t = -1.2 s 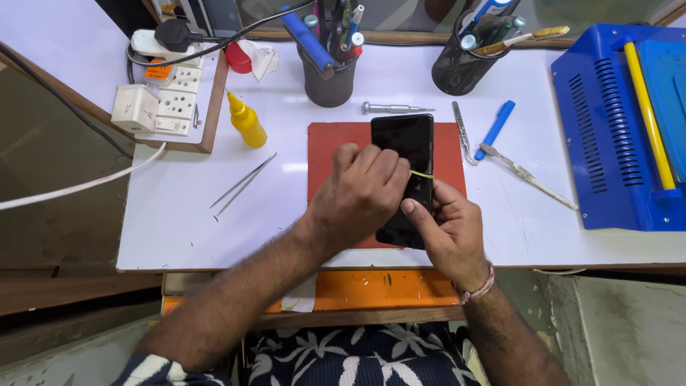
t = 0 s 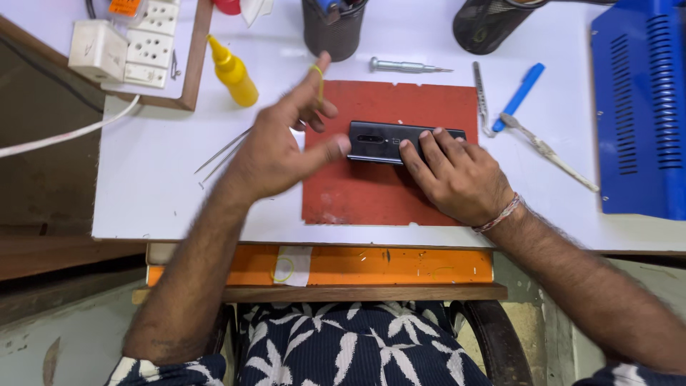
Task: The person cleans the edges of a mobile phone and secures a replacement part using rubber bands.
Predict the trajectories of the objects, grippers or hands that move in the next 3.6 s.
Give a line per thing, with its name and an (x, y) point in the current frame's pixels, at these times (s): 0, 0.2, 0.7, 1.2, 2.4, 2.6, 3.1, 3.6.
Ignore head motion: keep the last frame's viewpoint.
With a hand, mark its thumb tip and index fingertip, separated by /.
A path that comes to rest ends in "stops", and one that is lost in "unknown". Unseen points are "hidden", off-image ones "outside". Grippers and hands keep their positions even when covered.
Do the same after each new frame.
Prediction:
black smartphone body: (406, 146) (399, 152) (396, 159) (398, 148) (377, 154) stops
glossy dark phone back cover: (406, 144) (396, 148) (393, 152) (402, 142) (516, 84) (502, 77) stops
yellow rubber band: (318, 83) (334, 109) (355, 101) (351, 94) (246, 135) (192, 129) (174, 122) (174, 122)
yellow squeeze bottle: (234, 74) (234, 74) (234, 74) (234, 74) (234, 74) (234, 74) (225, 61) (233, 63)
left hand: (342, 138)/(321, 56) (356, 186)/(342, 84) (350, 185)/(360, 91) (358, 186)/(354, 81) (256, 154)/(256, 142) (213, 140)/(200, 138) (203, 159)/(169, 132) (210, 168)/(171, 122)
right hand: (421, 165)/(409, 141) (418, 179)/(400, 152) (426, 189)/(423, 131) (440, 183)/(440, 125) (523, 115)/(559, 85) (413, 157)/(422, 119) (224, 92)/(226, 42) (228, 85)/(226, 56)

